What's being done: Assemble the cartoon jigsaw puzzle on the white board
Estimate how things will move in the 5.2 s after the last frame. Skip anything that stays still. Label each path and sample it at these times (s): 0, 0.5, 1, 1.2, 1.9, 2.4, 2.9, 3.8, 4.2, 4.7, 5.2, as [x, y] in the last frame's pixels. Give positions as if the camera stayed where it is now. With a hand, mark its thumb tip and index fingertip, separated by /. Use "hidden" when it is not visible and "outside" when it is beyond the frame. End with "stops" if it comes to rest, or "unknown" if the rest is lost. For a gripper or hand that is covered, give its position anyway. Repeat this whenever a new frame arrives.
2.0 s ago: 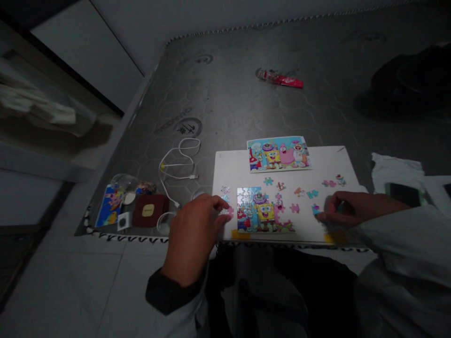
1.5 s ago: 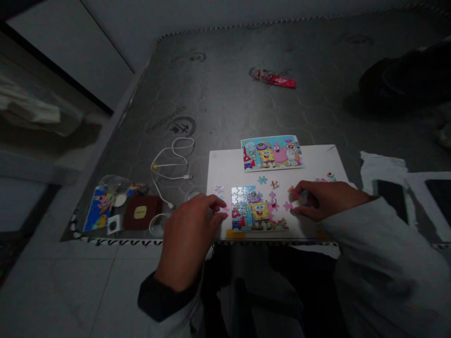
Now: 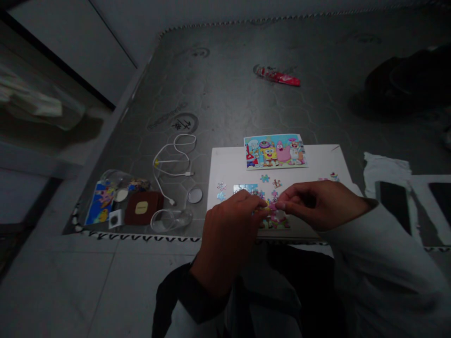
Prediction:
pink jigsaw piece: [273, 206] [275, 209] [277, 210] [277, 210] [275, 208] [278, 206] [276, 208] [283, 207] [284, 212] [290, 216] [292, 219]
left hand: [267, 210]/[262, 210] [270, 215]/[266, 215] [270, 217]/[265, 219] [265, 216]/[264, 218] [272, 219]/[265, 211] [275, 216]/[269, 211] [271, 213]/[269, 210] [279, 213]/[275, 215] [276, 222]/[268, 216] [283, 227]/[270, 220] [281, 227]/[270, 222]
right hand: [277, 204]/[280, 209] [280, 209]/[283, 212] [283, 210]/[285, 212] [286, 211]/[284, 213] [282, 207]/[286, 210] [283, 205]/[286, 207] [281, 206]/[287, 209] [283, 201]/[284, 202] [291, 207]/[281, 206] [294, 213]/[286, 214] [296, 222]/[296, 220]

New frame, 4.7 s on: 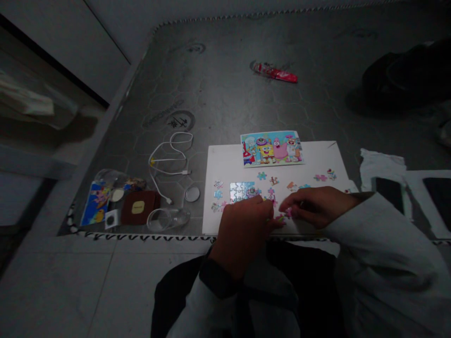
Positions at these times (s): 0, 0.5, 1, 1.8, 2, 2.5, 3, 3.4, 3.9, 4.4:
left hand: [280, 224]/[267, 218] [279, 224]/[267, 220] [280, 223]/[267, 219] [279, 224]/[266, 216] [278, 224]/[264, 217] [278, 222]/[264, 217] [280, 225]/[263, 218] [278, 222]/[264, 217] [274, 214]/[262, 213] [269, 204]/[260, 204]
right hand: [292, 210]/[283, 211] [293, 219]/[293, 217] [292, 219]/[291, 217] [289, 206]/[279, 207] [287, 206]/[281, 211] [285, 207]/[282, 213] [286, 209]/[282, 206] [286, 208]/[279, 207] [288, 206]/[283, 206] [286, 208]/[286, 206]

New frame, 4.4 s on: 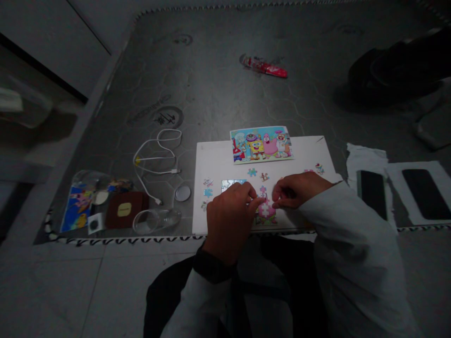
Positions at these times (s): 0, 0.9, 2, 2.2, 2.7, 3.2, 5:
pink and blue jigsaw piece: [309, 171] hidden [309, 173] [308, 174] [265, 178] [246, 187] [265, 196]
left hand: [260, 200]/[252, 200] [255, 198]/[246, 199] [222, 192]/[217, 194] [223, 192]/[219, 194] [239, 197]/[234, 189] [251, 196]/[245, 179] [258, 201]/[254, 202]
right hand: [277, 204]/[276, 201] [276, 203]/[277, 202] [309, 174]/[313, 172] [306, 175]/[314, 176] [265, 181]/[267, 171] [246, 190]/[250, 180] [267, 201]/[266, 197]

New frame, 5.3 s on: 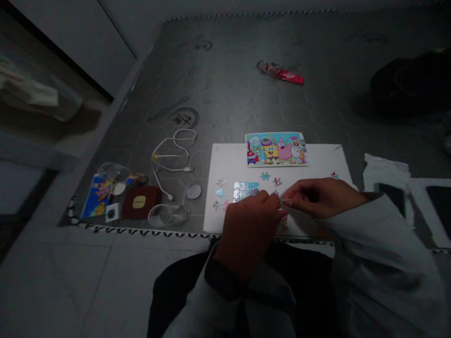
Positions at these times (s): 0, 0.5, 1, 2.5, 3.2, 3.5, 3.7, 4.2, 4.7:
left hand: [283, 214]/[273, 210] [289, 219]/[272, 212] [288, 219]/[273, 210] [290, 213]/[273, 211] [291, 214]/[273, 210] [269, 206]/[257, 205] [255, 203]/[245, 204] [258, 206]/[246, 207] [258, 206]/[247, 207]

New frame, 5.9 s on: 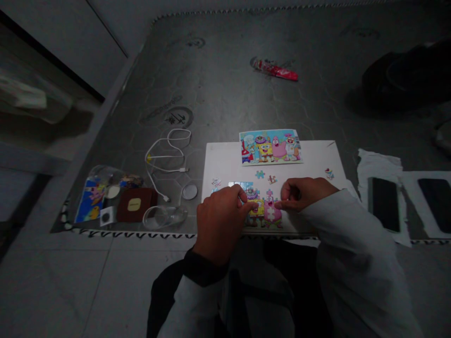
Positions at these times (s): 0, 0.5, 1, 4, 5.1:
pink jigsaw piece: hidden hidden hidden [217, 201] [273, 205]
left hand: [254, 204]/[243, 204] [251, 211]/[236, 211] [253, 213]/[240, 210] [227, 207]/[223, 208] [269, 205]/[268, 207]
right hand: [277, 205]/[286, 202] [275, 212]/[286, 206] [275, 211]/[286, 205] [292, 191]/[304, 193] [278, 208]/[285, 204]

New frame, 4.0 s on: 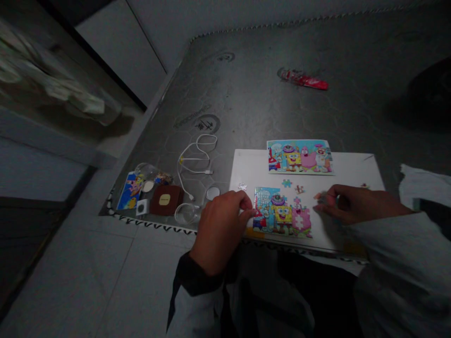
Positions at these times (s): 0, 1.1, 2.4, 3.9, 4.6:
pink jigsaw piece: [244, 205] [300, 216] [300, 222] stops
left hand: [252, 212]/[248, 212] [296, 215]/[294, 217] [280, 207]/[279, 206] [303, 223]/[298, 220] [290, 216]/[290, 213]
right hand: [320, 204]/[334, 207] [304, 220]/[311, 216] [303, 220]/[311, 216] [308, 218]/[310, 215] [305, 218]/[305, 214]

